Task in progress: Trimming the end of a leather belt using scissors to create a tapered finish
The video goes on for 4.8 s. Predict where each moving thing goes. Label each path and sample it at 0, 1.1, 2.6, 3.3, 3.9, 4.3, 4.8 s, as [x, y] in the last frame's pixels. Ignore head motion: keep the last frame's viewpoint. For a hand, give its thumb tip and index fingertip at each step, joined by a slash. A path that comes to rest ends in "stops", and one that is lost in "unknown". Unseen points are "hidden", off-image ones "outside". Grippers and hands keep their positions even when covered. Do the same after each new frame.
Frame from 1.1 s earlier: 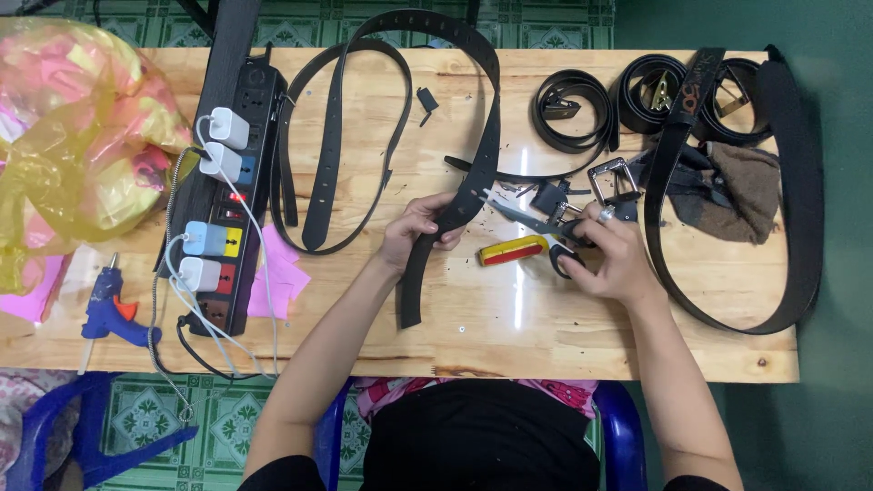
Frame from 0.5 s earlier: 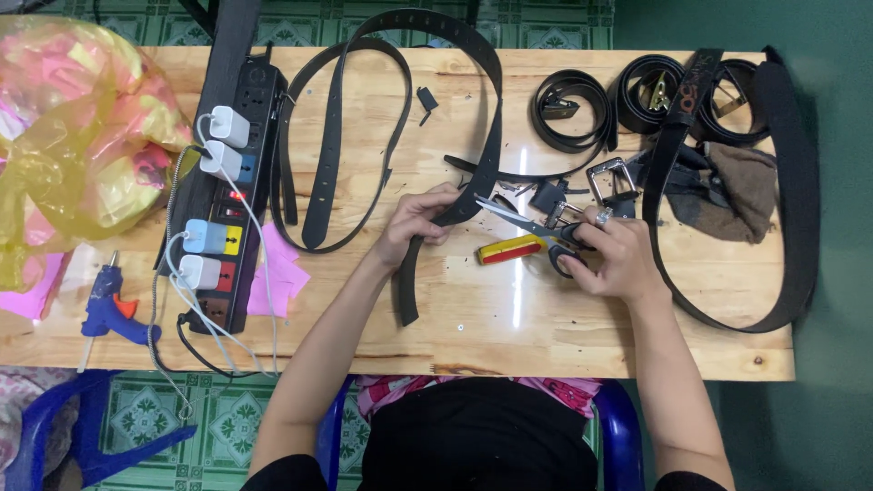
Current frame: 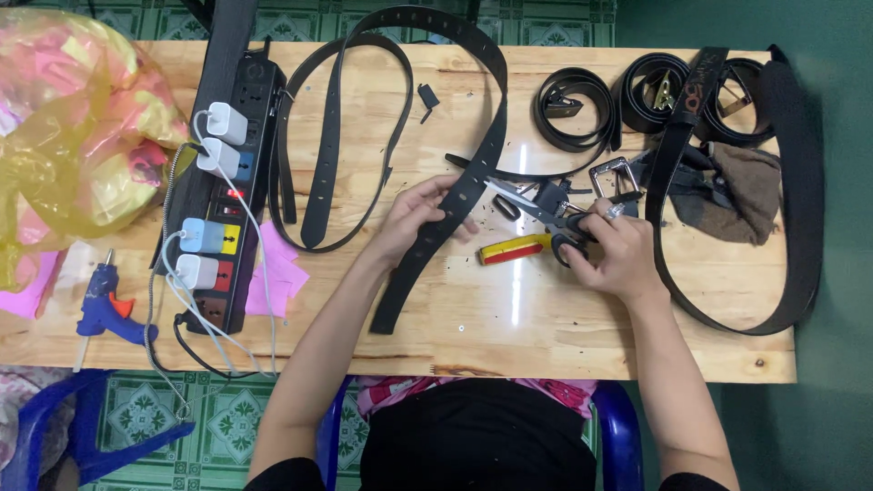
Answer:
right hand: [562, 247]/[584, 237] [557, 247]/[580, 237] [553, 252]/[573, 240] [554, 252]/[577, 239] [559, 251]/[577, 241] [552, 254]/[567, 248] [543, 251]/[570, 242]

